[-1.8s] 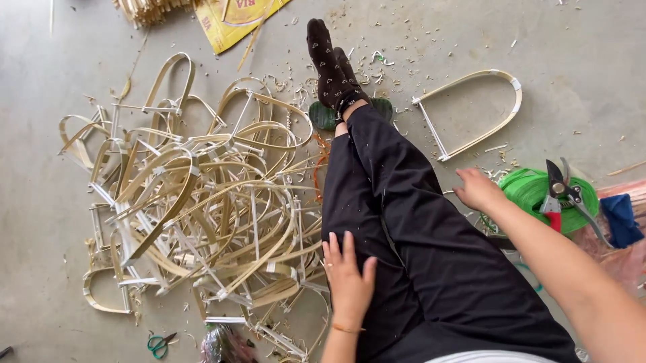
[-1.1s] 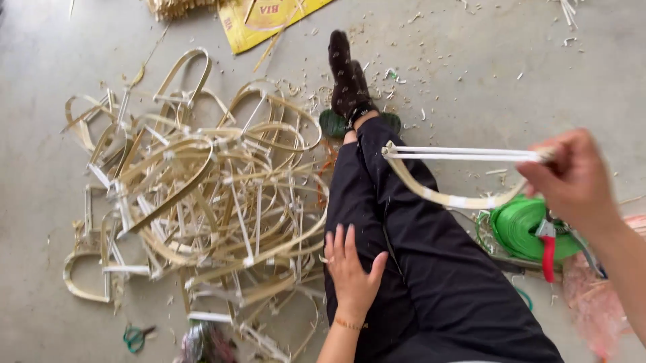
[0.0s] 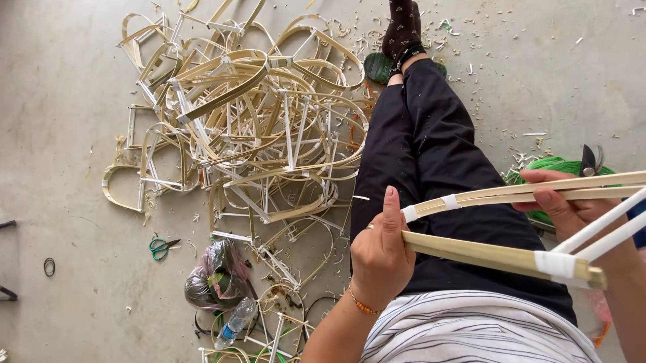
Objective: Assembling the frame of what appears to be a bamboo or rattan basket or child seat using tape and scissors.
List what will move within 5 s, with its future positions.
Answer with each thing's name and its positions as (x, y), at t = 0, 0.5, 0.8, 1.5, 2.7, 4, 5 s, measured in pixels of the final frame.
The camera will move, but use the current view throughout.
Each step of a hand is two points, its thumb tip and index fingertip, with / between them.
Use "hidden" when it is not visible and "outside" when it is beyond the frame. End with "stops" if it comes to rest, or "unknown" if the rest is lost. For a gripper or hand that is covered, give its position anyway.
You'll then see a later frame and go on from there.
U-shaped bamboo frame with white crossbar: (530, 227) (509, 185) (451, 187) (439, 214) (407, 212) (439, 275) (426, 279)
red-handled pruning shears: (591, 166) (591, 166) (591, 166) (591, 166) (591, 166) (507, 231) (477, 217)
left hand: (402, 215)/(389, 190) (415, 216)/(405, 186) (393, 200)/(386, 185) (378, 182)/(383, 171) (356, 157)/(363, 144) (437, 205)/(450, 198) (431, 204)/(441, 205)
right hand: (538, 188)/(526, 177) (504, 191)/(494, 178) (489, 208)/(488, 210) (484, 247)/(492, 245) (452, 266)/(454, 247) (495, 289)/(489, 260) (477, 251)/(473, 229)

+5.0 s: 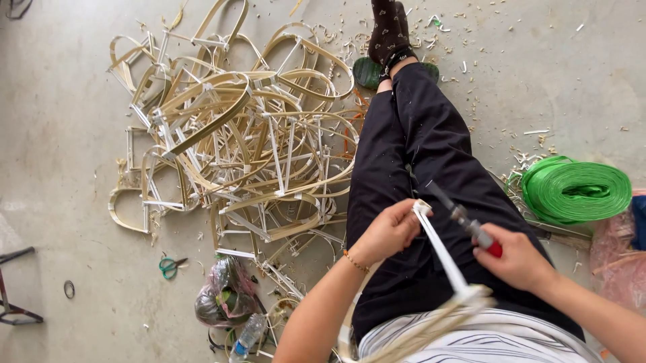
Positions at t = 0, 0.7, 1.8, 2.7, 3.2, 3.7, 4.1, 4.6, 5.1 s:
U-shaped bamboo frame with white crossbar: (416, 297) (429, 282) (407, 281) (393, 292) (397, 288) (385, 300) (413, 312) (405, 302) (387, 257)
red-handled pruning shears: (471, 226) (466, 188) (607, 207) (607, 207) (607, 207) (501, 259) (494, 265) (482, 250) (548, 180)
left hand: (421, 216)/(432, 216) (406, 234)/(411, 204) (446, 287)/(442, 274) (444, 297)/(444, 279) (382, 199)/(391, 166) (418, 228)/(433, 222) (438, 241)/(448, 241) (431, 235)/(441, 236) (402, 195)/(407, 189)
right hand: (475, 258)/(471, 234) (451, 228)/(446, 215) (478, 274)/(474, 288) (452, 285)/(462, 301) (566, 227)/(621, 211) (517, 304)/(491, 248) (506, 309)/(480, 246) (486, 282)/(473, 247) (532, 216)/(529, 189)

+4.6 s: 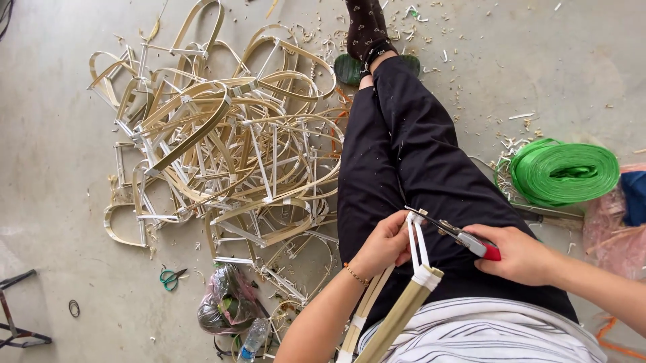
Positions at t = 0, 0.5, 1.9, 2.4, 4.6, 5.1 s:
U-shaped bamboo frame with white crossbar: (394, 294) (375, 252) (408, 161) (433, 185) hidden hidden
red-handled pruning shears: (462, 237) (527, 161) (545, 172) (545, 172) hidden hidden
dark blue cloth: (634, 198) (634, 198) (569, 150) (411, 187) hidden hidden
U-shaped bamboo frame with white crossbar: (295, 266) (295, 266) (295, 266) (295, 266) (300, 242) (298, 250)
left hand: (415, 226)/(425, 226) (385, 189)/(389, 181) (403, 221)/(409, 195) (400, 246)/(406, 219) (333, 224)/(330, 223) (341, 232)/(343, 230)
right hand: (473, 268)/(458, 234) (515, 198)/(512, 171) (532, 179)/(534, 183) (402, 192)/(412, 168) unknown

